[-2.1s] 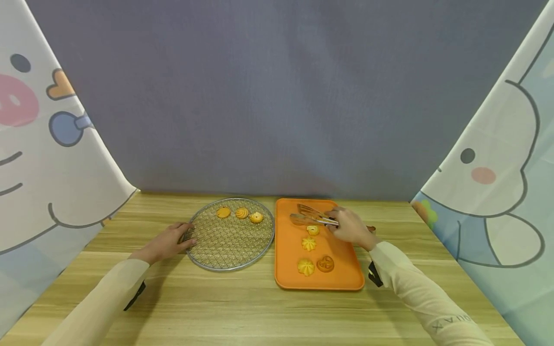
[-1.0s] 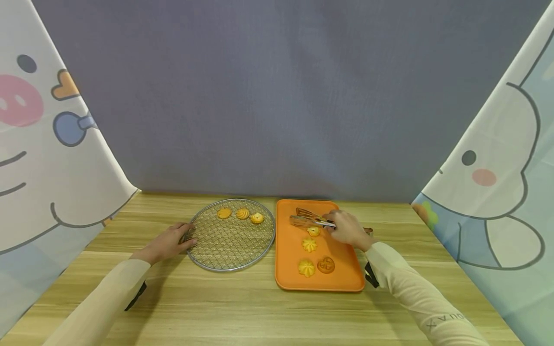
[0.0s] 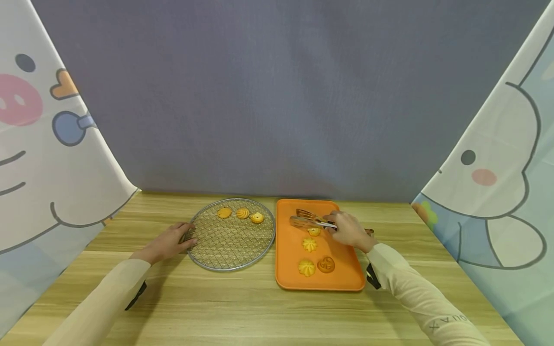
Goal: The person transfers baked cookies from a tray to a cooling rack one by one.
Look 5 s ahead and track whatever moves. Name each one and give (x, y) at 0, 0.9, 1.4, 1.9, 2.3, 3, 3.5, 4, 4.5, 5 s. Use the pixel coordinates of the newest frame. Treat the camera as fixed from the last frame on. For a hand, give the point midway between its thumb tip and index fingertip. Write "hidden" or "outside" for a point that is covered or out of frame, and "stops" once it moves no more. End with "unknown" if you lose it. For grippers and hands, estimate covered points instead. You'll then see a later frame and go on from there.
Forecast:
metal tongs: (327, 224) (323, 220) (306, 221) (280, 224) (264, 225) (244, 222) (238, 221) (238, 222) (239, 221) (252, 223)
brown pretzel-shaped cookie: (299, 220) (295, 214) (279, 217) (254, 220) (238, 222) (218, 223) (214, 220) stops
right hand: (326, 227) (321, 223) (303, 224) (278, 226) (261, 228) (242, 224) (236, 223) (235, 223) (237, 222) (249, 224)

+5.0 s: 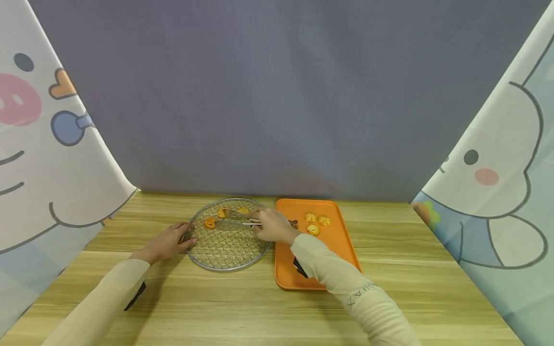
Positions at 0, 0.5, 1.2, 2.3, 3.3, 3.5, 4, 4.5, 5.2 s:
metal tongs: (251, 223) (273, 225) (308, 232) (339, 244) (343, 247) stops
right hand: (248, 224) (272, 227) (305, 235) (339, 247) (343, 250) stops

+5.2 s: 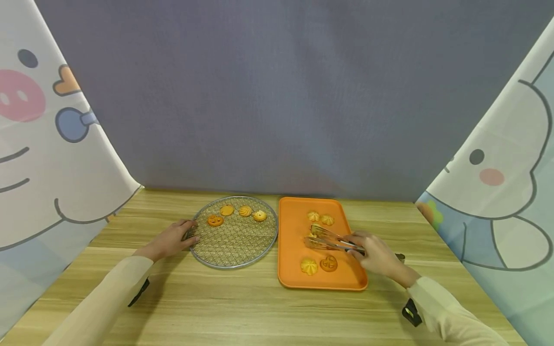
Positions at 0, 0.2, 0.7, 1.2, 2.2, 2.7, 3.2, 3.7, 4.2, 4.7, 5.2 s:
metal tongs: (348, 245) (346, 244) (333, 241) (310, 235) (268, 224) (262, 219) (260, 222) (260, 222) (267, 221) (287, 226) (312, 234)
yellow flower-shaped cookie: (312, 239) (310, 237) (298, 234) (277, 232) (239, 223) (234, 219) (233, 222) stops
right hand: (348, 250) (346, 249) (332, 245) (309, 239) (265, 226) (259, 222) (259, 224) (258, 224) (266, 223) (285, 230) (308, 238)

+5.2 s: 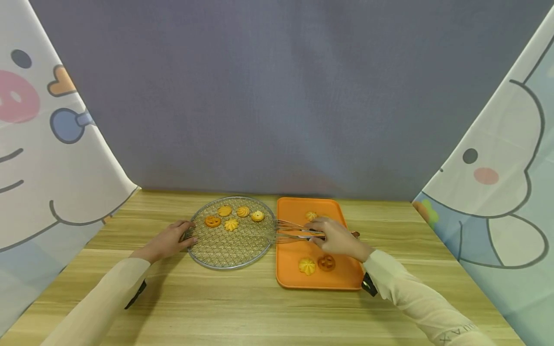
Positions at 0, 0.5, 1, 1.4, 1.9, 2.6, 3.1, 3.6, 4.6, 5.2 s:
metal tongs: (310, 234) (324, 238) (336, 246) (343, 251) stops
right hand: (307, 238) (323, 242) (336, 250) (344, 254) (346, 262) stops

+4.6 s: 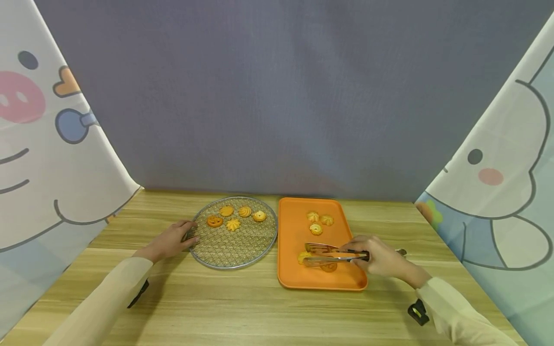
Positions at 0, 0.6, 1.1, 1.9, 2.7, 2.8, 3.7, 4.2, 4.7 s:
metal tongs: (348, 254) (348, 254) (342, 249) (342, 250) (338, 248) stops
yellow flower-shaped cookie: (305, 259) (303, 257) (303, 255) (300, 254) (299, 253) (298, 253) stops
right hand: (348, 260) (348, 259) (341, 254) (341, 254) (338, 253) (338, 253) (335, 253) stops

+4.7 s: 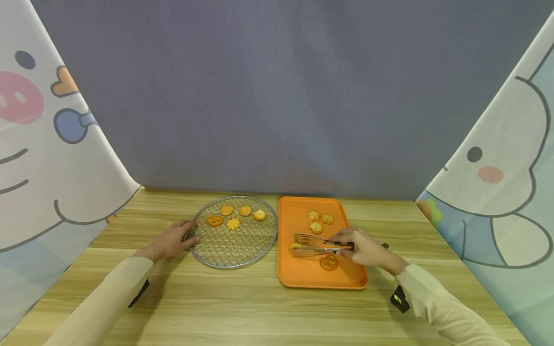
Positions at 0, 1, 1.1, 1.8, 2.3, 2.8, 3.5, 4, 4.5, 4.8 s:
metal tongs: (334, 246) (330, 240) (328, 238) (302, 224) (288, 220) (283, 221) (284, 222) (295, 220) (315, 219) (327, 221)
yellow flower-shaped cookie: (295, 249) (291, 243) (289, 241) (267, 228) (254, 225) stops
right hand: (334, 251) (328, 244) (326, 242) (300, 229) (285, 223) (281, 224) (283, 224) (294, 223) (313, 223) (326, 224)

